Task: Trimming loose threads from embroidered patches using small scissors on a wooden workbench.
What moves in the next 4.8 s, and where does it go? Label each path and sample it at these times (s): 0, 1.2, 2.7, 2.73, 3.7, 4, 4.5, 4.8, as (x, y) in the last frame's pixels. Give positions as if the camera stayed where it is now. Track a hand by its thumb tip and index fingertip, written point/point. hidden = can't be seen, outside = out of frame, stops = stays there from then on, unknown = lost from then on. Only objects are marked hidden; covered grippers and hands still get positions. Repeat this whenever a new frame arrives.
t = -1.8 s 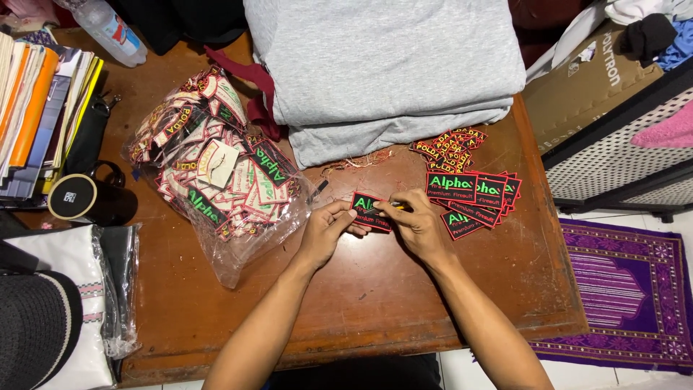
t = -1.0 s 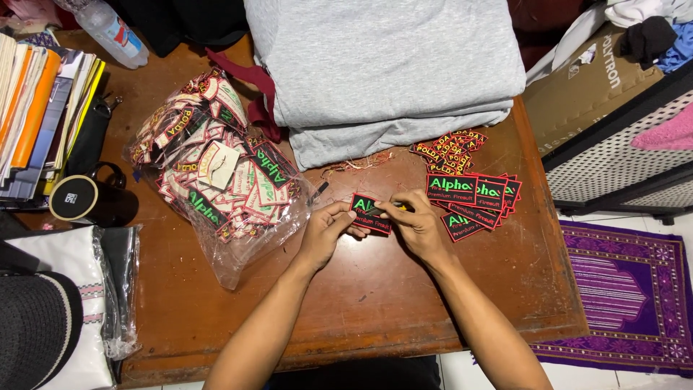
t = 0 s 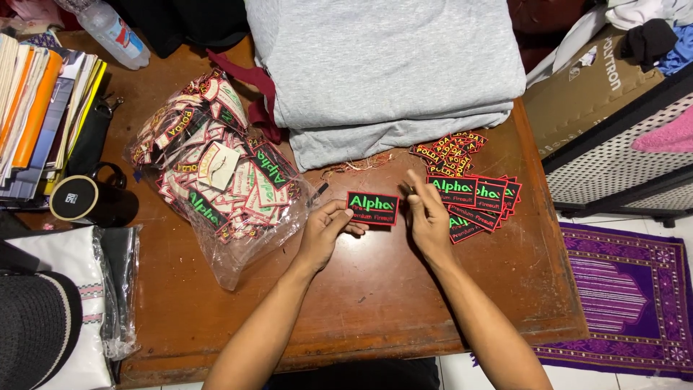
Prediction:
black Alpha patch with green letters and red border: (371, 209) (375, 227) (457, 204) stops
yellow and black thread snips: (409, 206) (429, 206) (512, 218) (514, 221) (378, 207) stops
left hand: (351, 212)/(360, 210) (372, 223)/(373, 224) (362, 215)/(363, 214) (362, 216)/(364, 215) (285, 234)/(285, 228) (295, 187)/(287, 169) (299, 203)/(296, 193) (286, 201)/(283, 172)
right hand: (414, 195)/(412, 171) (412, 189)/(400, 196) (494, 203)/(504, 195) (497, 204)/(504, 197) (370, 214)/(374, 201) stops

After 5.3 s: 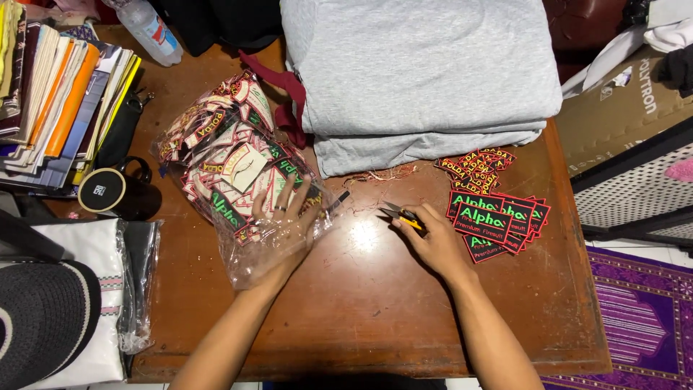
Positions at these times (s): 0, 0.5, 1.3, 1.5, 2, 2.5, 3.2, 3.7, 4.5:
yellow and black thread snips: (404, 217) (405, 218) (414, 225) (416, 225) (418, 222) (417, 225) (416, 224) (417, 223) (410, 218)
small curved patch with yellow letters and white backing: hidden (314, 229) (383, 234) (385, 231) (387, 225) (380, 227) (382, 232) (385, 234) (378, 223)
bunch of small black and yellow POLDA patches: (310, 203) (323, 236) (314, 224) stops
left hand: (319, 211)/(320, 208) (325, 251)/(324, 247) (392, 241)/(395, 226) (386, 230)/(394, 224) (381, 226)/(385, 226) (384, 231)/(383, 219) (377, 236)/(390, 226) (373, 234)/(388, 227) (374, 221)/(381, 215)
right hand: (396, 224)/(399, 212) (398, 223)/(400, 211) (392, 232)/(399, 221) (395, 227)/(400, 229) (393, 221)/(394, 220) (389, 234)/(393, 221) (393, 228)/(397, 217) (395, 226)/(396, 217) (402, 228)/(396, 209)

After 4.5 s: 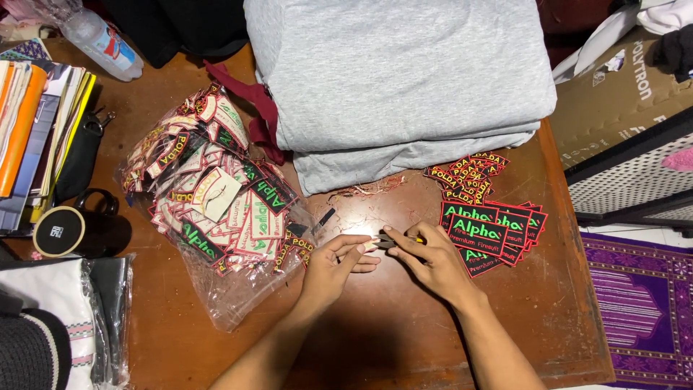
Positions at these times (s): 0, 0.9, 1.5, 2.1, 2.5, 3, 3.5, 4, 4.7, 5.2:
right hand: (392, 252)/(386, 233) (390, 255)/(382, 237) (394, 251)/(386, 234) (386, 257)/(382, 239) (388, 254)/(384, 236) (394, 254)/(385, 239) (394, 255)/(384, 240) (398, 254)/(384, 246) stops

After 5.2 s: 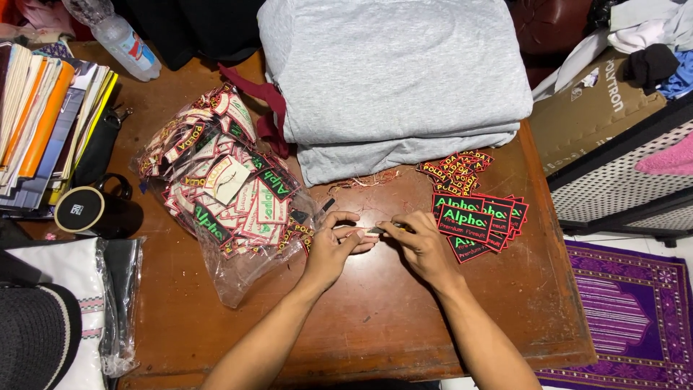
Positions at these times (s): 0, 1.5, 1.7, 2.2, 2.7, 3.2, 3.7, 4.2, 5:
yellow and black thread snips: (391, 229) (388, 228) (388, 228) (389, 228) (402, 217) (401, 226) (408, 242) (405, 243) (401, 245)
left hand: (362, 233)/(358, 218) (361, 230)/(360, 216) (360, 231)/(359, 216) (361, 231)/(358, 216) (359, 229)/(357, 217) (363, 235)/(359, 221) (371, 240)/(366, 223) (365, 232)/(371, 237) (367, 237)/(368, 235)
right hand: (389, 236)/(379, 228) (390, 234)/(377, 224) (389, 235)/(377, 225) (390, 234)/(378, 227) (403, 221)/(395, 214) (398, 226)/(389, 209) (384, 236)/(383, 238) (381, 237)/(376, 237) (378, 239)/(375, 240)

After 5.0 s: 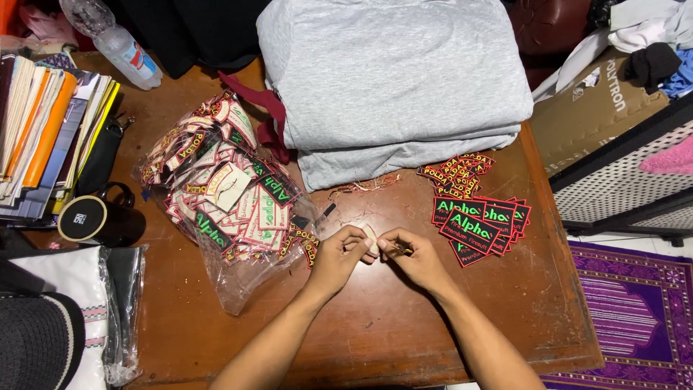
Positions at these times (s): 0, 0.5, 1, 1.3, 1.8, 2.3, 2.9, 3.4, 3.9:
yellow and black thread snips: (402, 249) (403, 226) (398, 227) (392, 231) (392, 233) stops
small curved patch with yellow letters and white backing: (371, 242) (363, 231) stops
left hand: (368, 241)/(368, 239) (361, 235)/(364, 230) (359, 234)/(357, 220) (360, 235)/(358, 222) (361, 236)/(360, 224) (361, 237)/(367, 231) stops
right hand: (378, 243)/(376, 244) (412, 222)/(398, 225) (387, 234)/(390, 212) (384, 239)/(382, 223) (386, 239)/(387, 228) (385, 237)/(386, 229) (386, 240)/(384, 231) stops

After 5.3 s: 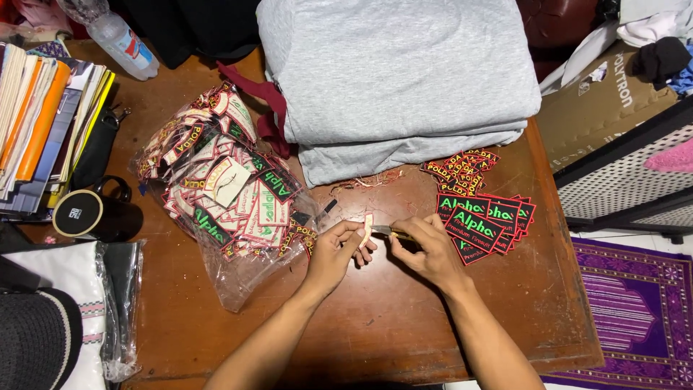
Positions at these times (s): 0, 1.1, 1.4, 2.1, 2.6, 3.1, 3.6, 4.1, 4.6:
yellow and black thread snips: (394, 233) (392, 232) (389, 230) (389, 234) (388, 233) (398, 246) (394, 227) (392, 230) (391, 232)
right hand: (389, 239)/(389, 230) (386, 238)/(384, 224) (386, 238)/(381, 224) (388, 240)/(382, 232) (388, 238)/(382, 230) (390, 250)/(381, 243) (387, 237)/(382, 223) stops

